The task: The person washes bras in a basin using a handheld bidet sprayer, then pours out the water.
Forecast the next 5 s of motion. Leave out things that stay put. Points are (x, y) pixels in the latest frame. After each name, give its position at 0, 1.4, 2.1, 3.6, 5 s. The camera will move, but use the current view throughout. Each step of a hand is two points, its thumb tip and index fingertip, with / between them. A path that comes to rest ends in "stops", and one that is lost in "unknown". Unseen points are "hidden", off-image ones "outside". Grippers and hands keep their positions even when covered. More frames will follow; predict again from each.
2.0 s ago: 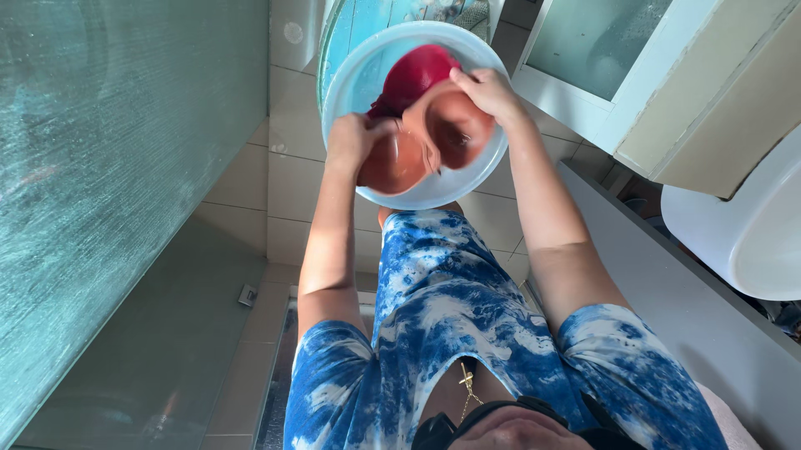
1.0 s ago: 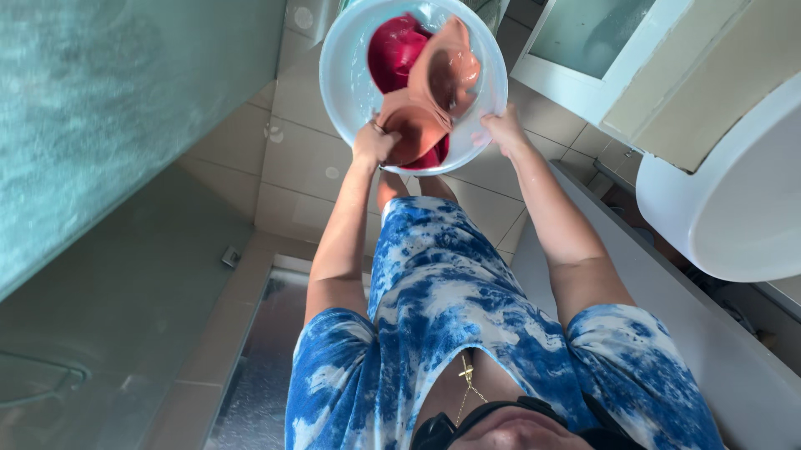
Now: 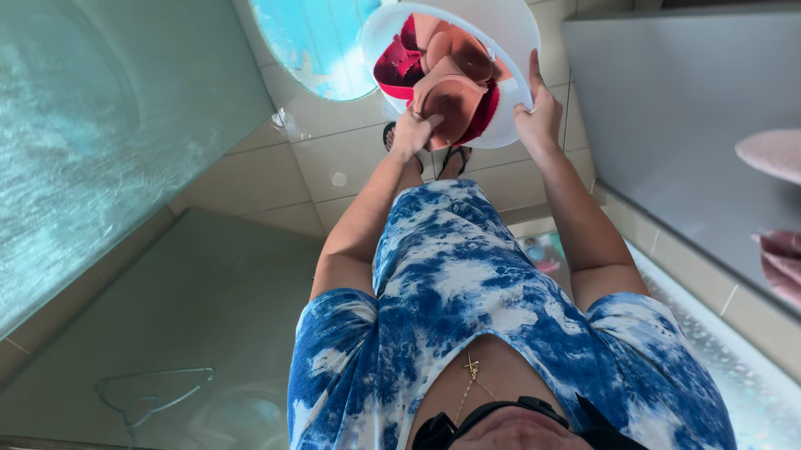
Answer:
translucent white plastic basin: (451, 65) (631, 192) (642, 180) (750, 393) (383, 115)
peach bra: (448, 82) hidden (536, 145) hidden (289, 177)
red bra: (398, 69) hidden (469, 113) hidden (171, 149)
left hand: (440, 119)/(426, 110) (523, 164)/(523, 161) (535, 143)/(527, 126) (461, 175)/(452, 144) (261, 204)/(204, 245)
right hand: (526, 106)/(542, 49) (616, 181)/(628, 174) (615, 148)/(651, 124) (585, 136)/(586, 141) (420, 80)/(426, 67)

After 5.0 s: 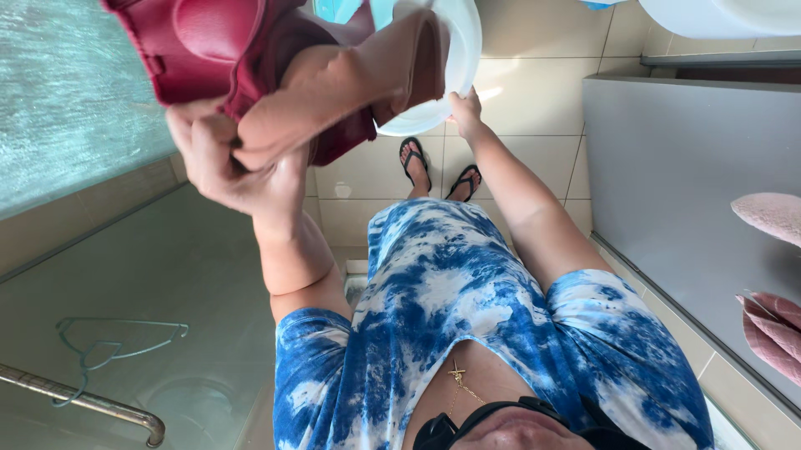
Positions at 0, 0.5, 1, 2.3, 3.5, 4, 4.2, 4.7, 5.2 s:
translucent white plastic basin: (432, 69) outside outside outside outside stops
peach bra: (344, 87) (353, 4) outside outside stops
red bra: (232, 56) (307, 8) outside (341, 8) outside outside stops
left hand: (307, 114)/(247, 138) (326, 3)/(283, 14) outside (443, 64)/(433, 8) outside outside outside outside (487, 24)/(490, 7)
right hand: (450, 90)/(457, 80) (437, 71)/(443, 63) (478, 121)/(474, 114) outside outside unknown

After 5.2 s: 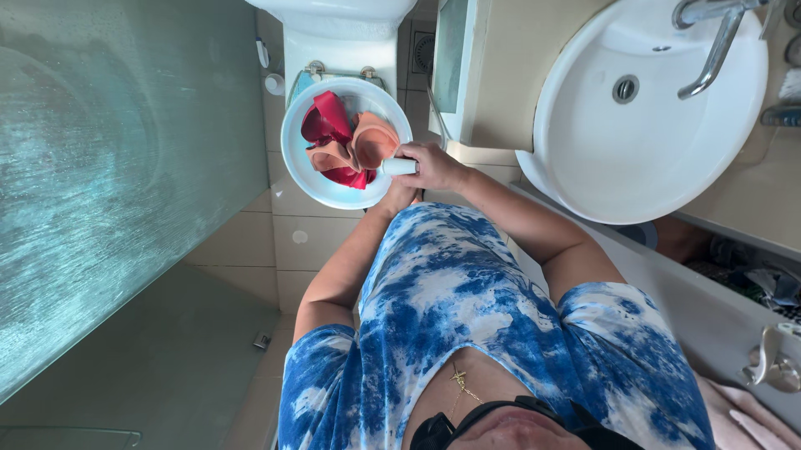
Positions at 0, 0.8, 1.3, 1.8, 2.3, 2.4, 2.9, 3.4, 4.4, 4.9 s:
white handheld bidet sprayer: (400, 166) (391, 182) (390, 175) (389, 175) (389, 175) (389, 175) (387, 173) (385, 170) (373, 160) (375, 163)
left hand: (424, 177)/(426, 165) (353, 157)/(364, 151) (358, 144)/(361, 134) (360, 146)/(361, 134) (357, 143)/(356, 136) (359, 143)/(358, 135) (349, 141)/(353, 138) (347, 139)/(352, 134) (337, 132)/(338, 126) (339, 138)/(337, 130)
right hand: (399, 179)/(397, 161) (376, 192)/(396, 184) (377, 186)/(397, 178) (377, 186)/(398, 180) (376, 186)/(397, 181) (376, 186)/(396, 180) (375, 182)/(394, 177) (372, 179)/(395, 177) (359, 168)/(380, 165) (359, 172)/(383, 169)

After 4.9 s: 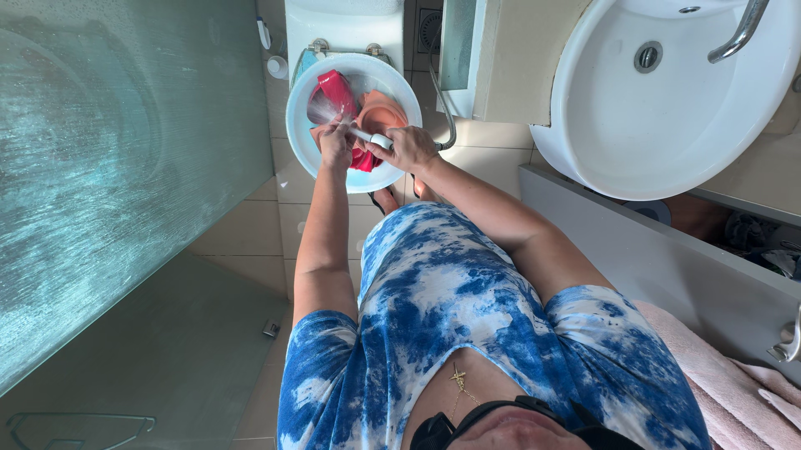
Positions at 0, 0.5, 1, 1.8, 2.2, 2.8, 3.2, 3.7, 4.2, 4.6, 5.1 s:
white handheld bidet sprayer: (383, 141) (384, 141) (384, 142) (382, 147) (382, 145) (382, 144) (382, 144) (391, 136) (399, 130) (397, 142) (398, 141)
right hand: (366, 150)/(391, 148) (368, 149)/(391, 147) (369, 150)/(391, 149) (367, 156)/(392, 154) (366, 155)/(392, 153) (365, 153)/(390, 152) (366, 152)/(391, 151) (377, 142)/(396, 139) (386, 135)/(409, 138) (382, 147)/(406, 149) (383, 146)/(409, 149)

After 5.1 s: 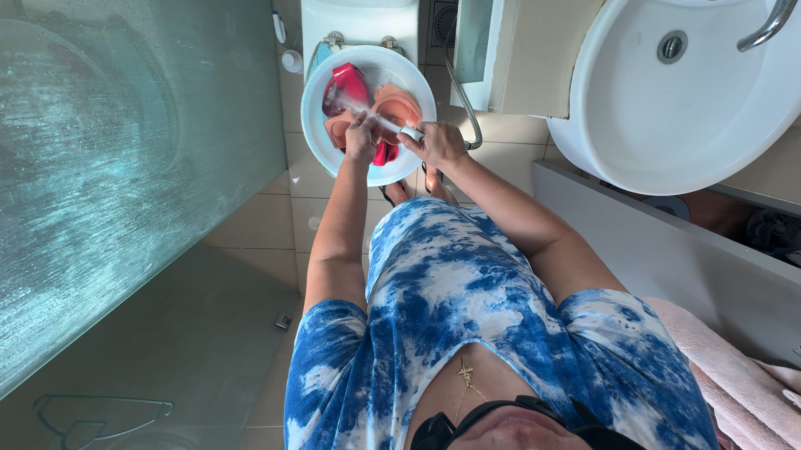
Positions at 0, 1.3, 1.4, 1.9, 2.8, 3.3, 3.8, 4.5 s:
white handheld bidet sprayer: (413, 134) (409, 133) (408, 133) (408, 134) (405, 143) (400, 158) (403, 161) (439, 137)
left hand: (370, 114)/(367, 107) (368, 114)/(366, 106) (368, 115)/(367, 106) (367, 116)/(364, 108) (362, 126)/(367, 121) (359, 139)/(366, 136) (362, 141)/(369, 139) (365, 137)/(376, 138)
right hand: (398, 139)/(424, 142) (392, 138)/(416, 138) (392, 138)/(417, 140) (393, 140)/(421, 143) (392, 148)/(414, 150) (384, 164)/(406, 163) (387, 169)/(417, 170) (423, 138)/(447, 144)

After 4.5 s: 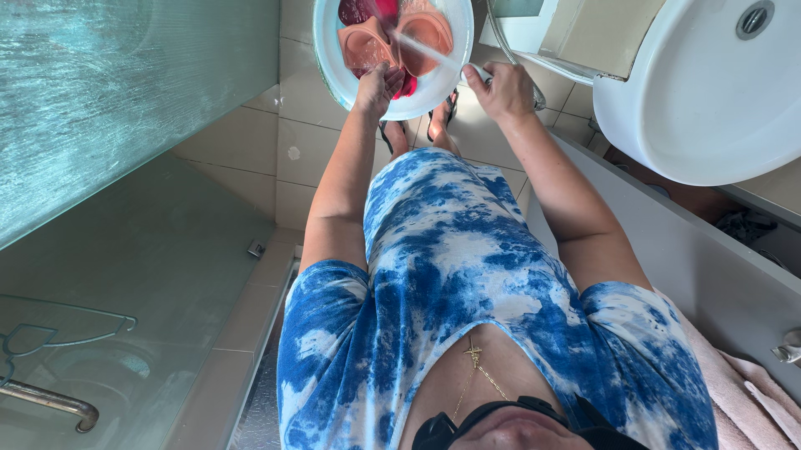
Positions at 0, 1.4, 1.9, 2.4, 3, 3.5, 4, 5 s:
white handheld bidet sprayer: (478, 74) (441, 98) (462, 90) (481, 73) (454, 94) (448, 79) (480, 43) (452, 84)
left hand: (384, 59)/(395, 63) (380, 64)/(389, 64) (381, 61)/(386, 61) (385, 57)/(392, 59) (387, 63)/(395, 63) (387, 57)/(397, 57) (404, 46)/(412, 46) (392, 52)/(402, 51)
right hand: (461, 70)/(482, 85) (422, 100)/(449, 107) (442, 90)/(471, 104) (465, 65)/(490, 87) (437, 94)/(466, 108) (431, 80)/(457, 93) (471, 37)/(492, 63) (435, 82)/(466, 100)

